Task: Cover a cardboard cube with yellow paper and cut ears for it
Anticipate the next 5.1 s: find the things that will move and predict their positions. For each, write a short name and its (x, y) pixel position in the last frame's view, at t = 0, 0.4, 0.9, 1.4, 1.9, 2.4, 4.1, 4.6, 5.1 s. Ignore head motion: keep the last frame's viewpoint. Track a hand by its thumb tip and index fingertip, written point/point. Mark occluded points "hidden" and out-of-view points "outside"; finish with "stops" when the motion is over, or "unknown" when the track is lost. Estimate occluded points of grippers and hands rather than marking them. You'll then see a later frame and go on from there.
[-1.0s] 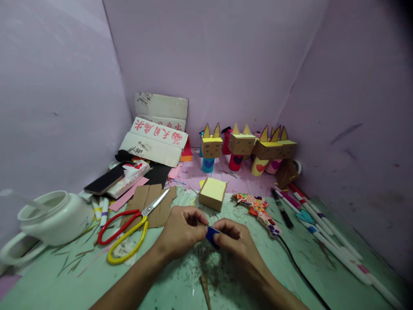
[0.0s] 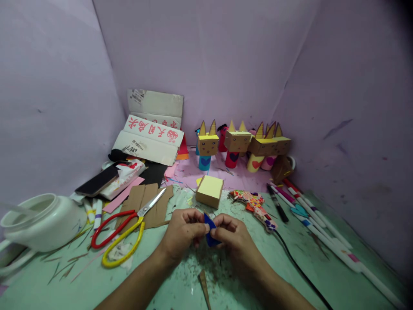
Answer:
scissors with red and yellow handles: (129, 225) (129, 225) (129, 225) (129, 225) (141, 217) (134, 223) hidden (189, 239) (191, 239)
blue-backed cardboard ear: (210, 230) (208, 236) (211, 229) (222, 216) (228, 213) (228, 214) (245, 208) (243, 219) (242, 222)
left hand: (211, 228)/(208, 228) (208, 220)/(205, 223) (208, 219)/(205, 220) (209, 218)/(208, 222) (153, 217)/(155, 204) (117, 237)/(133, 216) unknown
right hand: (210, 232)/(212, 230) (209, 236)/(211, 234) (211, 230)/(212, 230) (214, 219)/(217, 217) (221, 215)/(224, 213) (220, 216)/(224, 215) (239, 209)/(241, 204) (229, 220)/(233, 216) (226, 225)/(231, 219)

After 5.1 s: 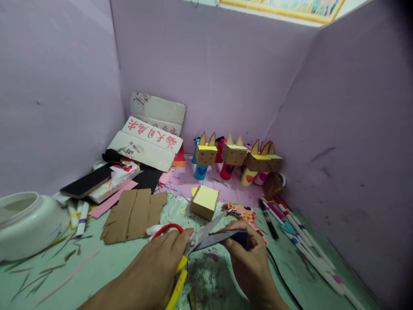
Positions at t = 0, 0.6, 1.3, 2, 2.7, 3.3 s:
scissors with red and yellow handles: (185, 252) (184, 256) (157, 230) (134, 207) (119, 224) (119, 224)
blue-backed cardboard ear: (237, 238) (237, 237) (232, 229) (227, 224) (200, 240) (210, 223)
blue-backed cardboard ear: hidden hidden hidden hidden (194, 245) (204, 219)
right hand: (222, 239)/(227, 233) (222, 239)/(228, 233) (225, 231)/(227, 229) (222, 227)/(225, 226) (206, 242)/(201, 244) (212, 225)/(208, 225)

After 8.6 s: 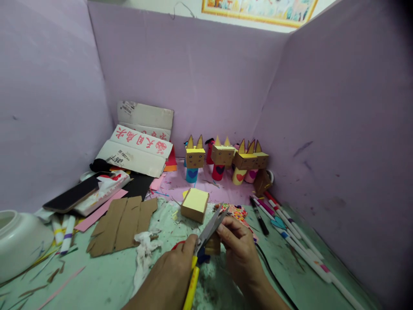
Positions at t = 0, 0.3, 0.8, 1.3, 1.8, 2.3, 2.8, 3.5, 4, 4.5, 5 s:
scissors with red and yellow handles: hidden (197, 255) (140, 218) (110, 225) (110, 232) stops
blue-backed cardboard ear: (203, 257) (203, 257) (203, 257) (203, 257) (201, 251) (204, 230) (198, 250) (194, 255) (191, 258) (204, 251) (202, 233)
blue-backed cardboard ear: (214, 242) (215, 244) (210, 237) (207, 242) (178, 227) (181, 230) (184, 255) (191, 300) (192, 275) (194, 253) (195, 239)
right hand: (216, 224)/(214, 229) (217, 224)/(214, 228) (212, 221)/(210, 223) (208, 223)/(208, 227) (200, 243)/(203, 239) (203, 234)/(204, 235) (192, 245)/(197, 240) (196, 254)/(194, 245) (200, 259)/(197, 259) (199, 234)/(194, 240) (197, 237)/(198, 240)

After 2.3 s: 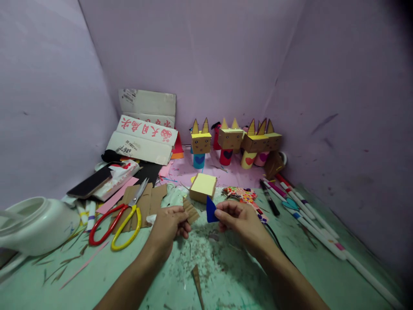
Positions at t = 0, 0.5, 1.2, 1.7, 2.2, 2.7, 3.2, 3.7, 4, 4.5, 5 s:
blue-backed cardboard ear: (212, 210) (207, 228) (203, 233) (201, 235) (212, 229) (210, 213) (207, 212) stops
blue-backed cardboard ear: (190, 212) (195, 233) (202, 270) (203, 250) (203, 231) (204, 219) (203, 218) (202, 219) (201, 219) (202, 217) (205, 218)
left hand: (193, 214)/(190, 217) (202, 222)/(204, 224) (198, 261)/(205, 261) (190, 241)/(191, 247) (202, 232)/(201, 223) (202, 215)/(202, 223) (207, 217)/(204, 230) (207, 220)/(204, 227) (208, 222)/(204, 228) (206, 223)/(202, 229) (208, 224)/(206, 232)
right hand: (211, 215)/(213, 215) (201, 224)/(206, 220) (206, 233)/(204, 225) (210, 237)/(207, 237) (208, 214)/(203, 220) (206, 217)/(207, 220) (204, 216)/(198, 218) (205, 215)/(196, 217) (203, 217)/(196, 219) (201, 222)/(197, 222) (202, 225)/(205, 226)

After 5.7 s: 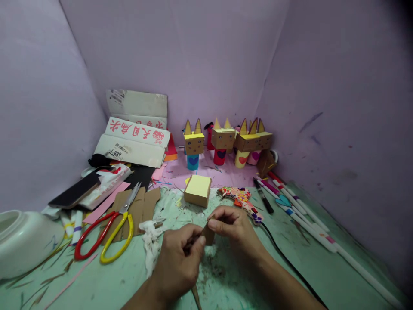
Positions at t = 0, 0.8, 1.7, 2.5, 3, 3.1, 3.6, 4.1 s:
blue-backed cardboard ear: (208, 233) (207, 233) (206, 232) (205, 232) (204, 225) (204, 226) (205, 229) (192, 235)
blue-backed cardboard ear: (207, 235) (206, 234) (205, 234) (203, 234) (202, 227) (203, 228) (202, 233) (189, 242)
left hand: (206, 236)/(208, 245) (211, 232)/(201, 247) (211, 234)/(202, 243) (209, 234)/(200, 244) (205, 234)/(198, 243) (205, 234)/(196, 243) (201, 224)/(199, 213) (192, 227)/(186, 238)
right hand: (206, 222)/(212, 224) (205, 219)/(208, 220) (203, 216)/(209, 221) (202, 216)/(208, 220) (200, 222)/(206, 229) (201, 223)/(206, 228) (210, 232)/(197, 232) (203, 243)/(187, 243)

